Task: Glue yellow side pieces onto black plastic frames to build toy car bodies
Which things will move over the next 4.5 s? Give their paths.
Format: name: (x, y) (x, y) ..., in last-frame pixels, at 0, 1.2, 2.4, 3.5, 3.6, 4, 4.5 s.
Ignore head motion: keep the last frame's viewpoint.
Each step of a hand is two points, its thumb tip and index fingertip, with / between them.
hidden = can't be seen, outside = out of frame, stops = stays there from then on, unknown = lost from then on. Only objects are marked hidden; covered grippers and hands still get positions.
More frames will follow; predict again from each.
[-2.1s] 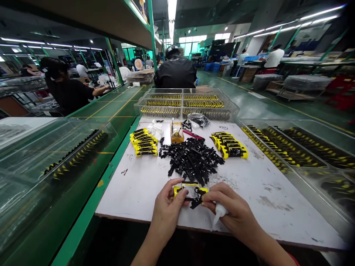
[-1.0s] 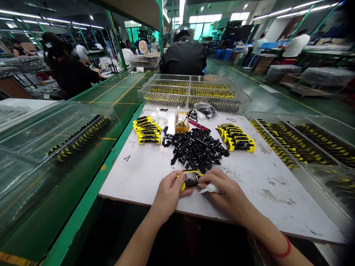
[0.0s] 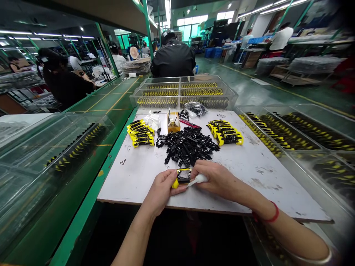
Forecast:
white glue bottle: (200, 179) (204, 167) (204, 172) (216, 174) (216, 174) (216, 167) (205, 166)
yellow and black toy car body: (184, 177) (186, 176) (185, 176) (193, 176) (193, 175) (195, 176) (193, 182)
left hand: (180, 169)/(186, 174) (183, 176)/(184, 172) (185, 177)/(177, 167) (186, 187)/(196, 173) (185, 186)/(195, 173) (186, 184)/(195, 172) (188, 195)/(192, 176)
right hand: (199, 180)/(194, 180) (193, 173)/(193, 173) (195, 178)/(197, 171) (202, 169)/(198, 172) (203, 169)/(198, 172) (200, 168)/(199, 170) (190, 166)/(194, 172)

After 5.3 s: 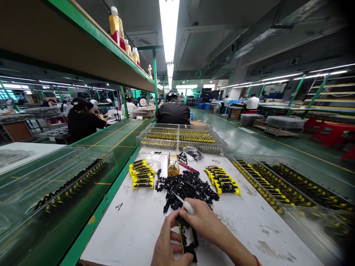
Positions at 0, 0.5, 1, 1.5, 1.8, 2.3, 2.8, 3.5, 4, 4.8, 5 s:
white glue bottle: (188, 208) (179, 193) (189, 196) (183, 208) (181, 209) (181, 209) (181, 208) (183, 206) (188, 209) stops
yellow and black toy car body: (187, 236) (170, 222) (165, 215) stops
left hand: (185, 260)/(179, 214) (167, 241)/(165, 213) (168, 229)/(159, 208) stops
right hand: (183, 210)/(186, 217) (171, 202)/(173, 198) (180, 195)/(183, 189) (175, 207)/(176, 204) (173, 207)/(174, 205) (172, 207)/(174, 205) (173, 206)/(175, 204) (177, 201)/(179, 199) (181, 206)/(183, 205) stops

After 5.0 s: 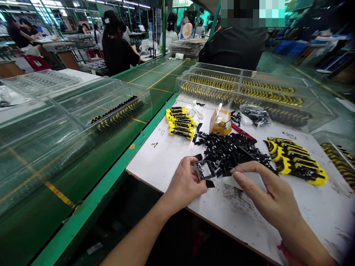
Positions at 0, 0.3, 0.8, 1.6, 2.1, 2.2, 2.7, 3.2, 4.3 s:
white glue bottle: (248, 180) (253, 180) (256, 168) (246, 118) (285, 140) (269, 150) (246, 154) (263, 164) (317, 132)
thin dark pick tool: hidden hidden hidden hidden (239, 128) (222, 152) (215, 155) (222, 168) (265, 130)
right hand: (236, 174)/(235, 173) (239, 172)/(239, 172) (259, 156)/(247, 157) (231, 119)/(232, 117) (250, 132)/(253, 130) (239, 143)/(241, 141) (223, 150)/(225, 148) (235, 160)/(236, 157) (282, 120)/(284, 120)

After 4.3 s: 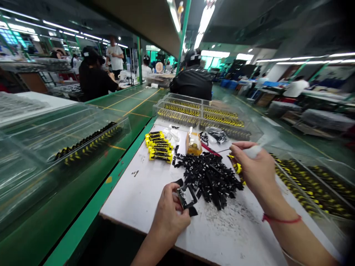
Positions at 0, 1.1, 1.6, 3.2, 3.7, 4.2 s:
white glue bottle: (252, 151) (226, 189) (245, 205) (246, 223) (244, 221) (243, 221)
yellow and black toy car body: (186, 197) (202, 191) (215, 198) (219, 210) stops
left hand: (187, 210)/(179, 187) (186, 203)/(202, 192) (194, 202)/(211, 192) unknown
right hand: (231, 143)/(233, 142) (211, 189)/(205, 179) (227, 204)/(222, 199) (237, 221)/(232, 210) stops

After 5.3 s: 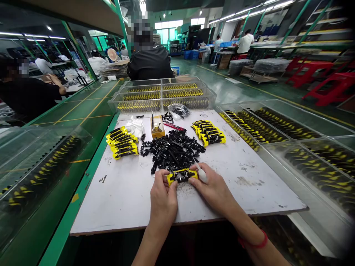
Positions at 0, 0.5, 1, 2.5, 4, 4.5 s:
white glue bottle: (202, 175) (209, 174) (216, 174) (239, 141) (233, 172) (214, 167)
yellow and black toy car body: (182, 176) (184, 178) (188, 181) (222, 142) stops
yellow and black toy car frame: (126, 153) (126, 153) (126, 153) (126, 153) (126, 161) (124, 176)
left hand: (173, 182)/(170, 175) (176, 181)/(166, 170) (181, 182)/(169, 171) (181, 182)/(173, 171) (121, 159)/(121, 161) (119, 170)/(121, 168)
right hand: (193, 178)/(191, 170) (197, 178)/(194, 171) (200, 177)/(198, 170) (229, 145)/(230, 138) (218, 171)/(218, 168) (202, 168)/(203, 171)

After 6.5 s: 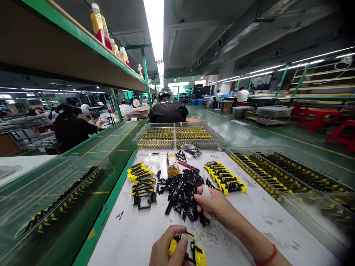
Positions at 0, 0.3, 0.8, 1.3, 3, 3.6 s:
white glue bottle: (206, 193) (201, 202) (205, 205) (216, 213) (209, 237) (235, 253)
yellow and black toy car frame: (187, 249) (189, 233) (188, 228) (183, 228) (196, 245) (196, 228)
small black plastic piece: (199, 203) (189, 210) (189, 210) (189, 216) (194, 228) (209, 238)
left hand: (186, 233)/(185, 229) (188, 220)/(188, 218) (186, 218)/(187, 213) (186, 226)/(185, 214) (193, 229)/(194, 224) (185, 220)/(183, 214)
right hand: (193, 193)/(196, 193) (188, 201)/(192, 203) (192, 206)/(193, 208) (202, 212)/(200, 203) (207, 228)/(202, 232) (220, 239)/(216, 240)

